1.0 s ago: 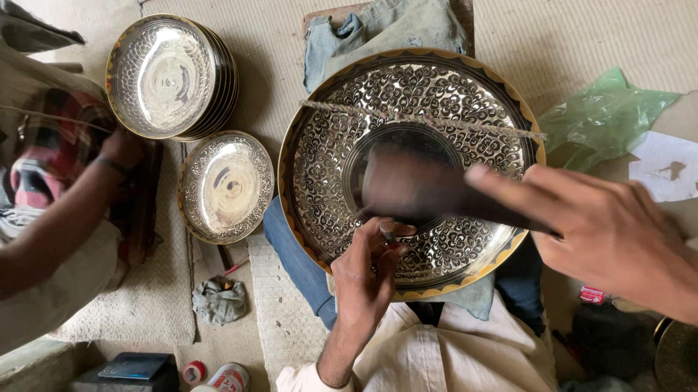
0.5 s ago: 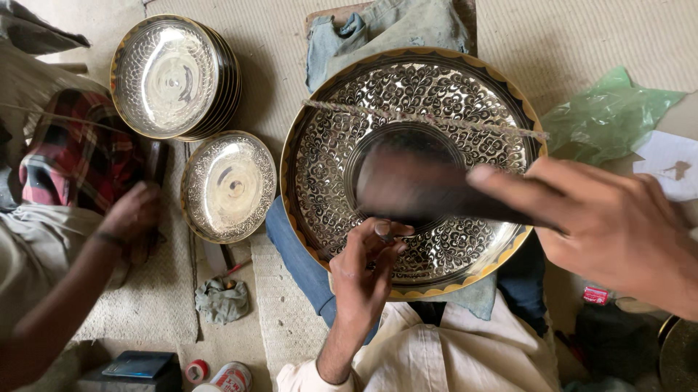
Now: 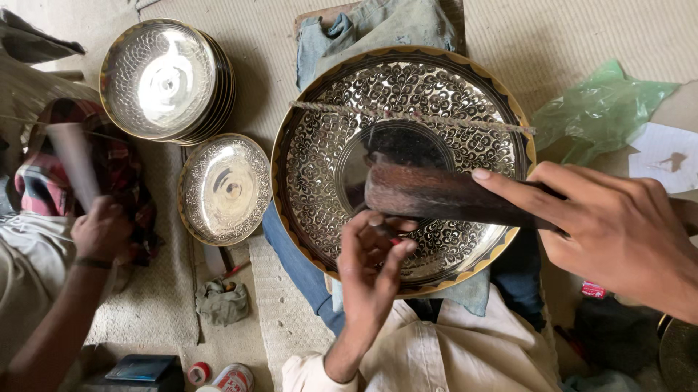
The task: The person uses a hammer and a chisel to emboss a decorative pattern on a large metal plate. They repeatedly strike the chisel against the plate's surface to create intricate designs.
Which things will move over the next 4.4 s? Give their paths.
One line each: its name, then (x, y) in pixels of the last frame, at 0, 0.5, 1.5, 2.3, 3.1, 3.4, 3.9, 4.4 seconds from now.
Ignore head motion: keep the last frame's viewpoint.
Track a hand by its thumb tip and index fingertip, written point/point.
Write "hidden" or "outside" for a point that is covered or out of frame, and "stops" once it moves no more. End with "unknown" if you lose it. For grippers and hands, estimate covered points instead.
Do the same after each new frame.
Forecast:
dark wooden mallet: (464, 196) (517, 172) (479, 181) (486, 187) (491, 186) (486, 177) (466, 200) (479, 169)
small chisel with red band: (390, 234) (414, 231) (415, 228) (417, 229) (394, 228) (405, 227) (404, 236) (406, 228)
left hand: (403, 240)/(381, 213) (422, 246)/(413, 213) (424, 243)/(413, 215) (425, 242)/(415, 215) (413, 238)/(387, 214) (417, 240)/(400, 215) stops
right hand: (555, 222)/(485, 175) (555, 226)/(552, 147) (549, 227)/(503, 155) (563, 233)/(514, 154) (565, 222)/(517, 159) (558, 198)/(527, 141) (558, 210)/(489, 158) (553, 214)/(499, 150)

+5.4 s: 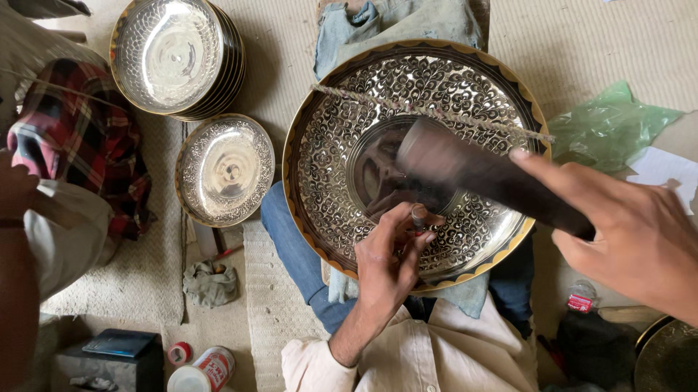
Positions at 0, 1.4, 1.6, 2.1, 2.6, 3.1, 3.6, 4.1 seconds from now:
dark wooden mallet: (493, 177) (625, 309) (632, 337) (625, 312) (590, 277) (554, 265) (531, 267) (594, 277)
small chisel with red band: (420, 220) (462, 261) (460, 260) (464, 256) (463, 255) (464, 255) (462, 257) (468, 262)
left hand: (425, 233)/(416, 206) (431, 258)/(483, 251) (440, 270)/(482, 253) (442, 269)/(482, 247) (444, 262)/(484, 243) (433, 255)/(482, 242) (420, 253)/(482, 243) (421, 257)/(485, 250)
right hand: (569, 221)/(526, 155) (559, 310)/(596, 306) (556, 312)/(598, 309) (549, 312)/(632, 301) (550, 309)/(583, 273) (554, 303)/(590, 254) (565, 306)/(589, 260) (561, 304)/(592, 274)

